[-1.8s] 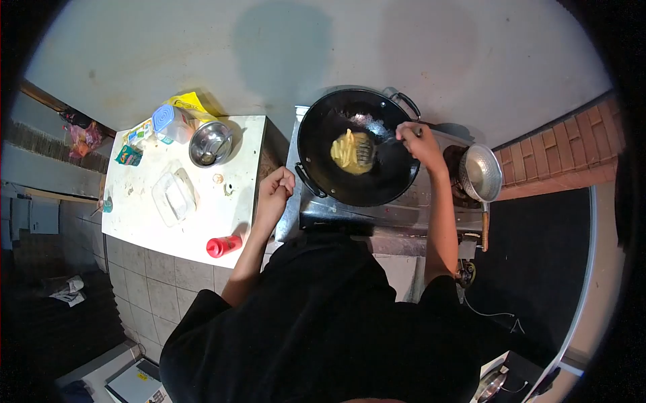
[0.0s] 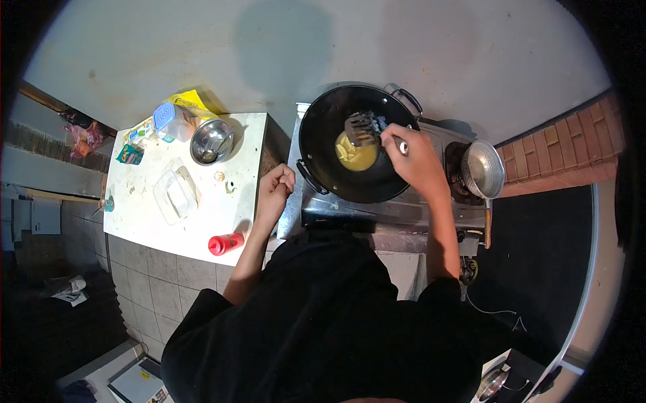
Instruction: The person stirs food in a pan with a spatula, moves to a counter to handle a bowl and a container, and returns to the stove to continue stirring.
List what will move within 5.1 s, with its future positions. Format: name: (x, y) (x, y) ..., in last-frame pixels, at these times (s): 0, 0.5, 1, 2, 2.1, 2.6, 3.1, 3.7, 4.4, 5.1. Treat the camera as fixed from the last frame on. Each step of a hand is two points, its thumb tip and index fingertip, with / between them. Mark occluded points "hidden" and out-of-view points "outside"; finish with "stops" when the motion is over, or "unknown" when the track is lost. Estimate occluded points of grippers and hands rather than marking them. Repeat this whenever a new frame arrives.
slotted metal spatula: (373, 134) (395, 147) (364, 137) (391, 150) (379, 147) (363, 135) (373, 124) (378, 134) (377, 127) (369, 138)
french fries: (349, 151) (349, 151) (335, 144) (352, 151) (349, 148) (333, 137) (344, 145) (345, 144) (346, 149) (335, 145)
right hand: (387, 136)/(389, 136) (412, 125)/(411, 133) (380, 127)/(380, 133) (412, 124)/(412, 137) (406, 128)/(403, 140) (379, 121)/(379, 132) (382, 121)/(382, 122) (402, 121)/(402, 132) (398, 117)/(396, 122) (393, 123)/(393, 137)

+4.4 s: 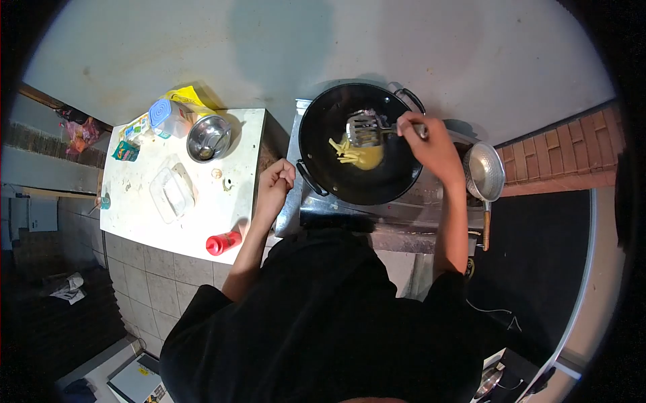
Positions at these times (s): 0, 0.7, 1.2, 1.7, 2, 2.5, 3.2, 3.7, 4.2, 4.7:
slotted metal spatula: (382, 130) (372, 139) (362, 134) (401, 151) (387, 152) (372, 140) (396, 141) (383, 142) (372, 141) (378, 141)
french fries: (348, 152) (336, 145) (338, 154) (350, 149) (350, 149) (340, 141) (350, 146) (350, 147) (338, 144) (345, 151)
right hand: (403, 121)/(400, 125) (396, 125)/(396, 139) (378, 127)/(382, 134) (419, 124)/(421, 132) (410, 131)/(409, 142) (392, 128)/(391, 136) (407, 121)/(411, 129) (406, 125)/(406, 139) (389, 127)/(389, 137) (389, 133)/(391, 141)

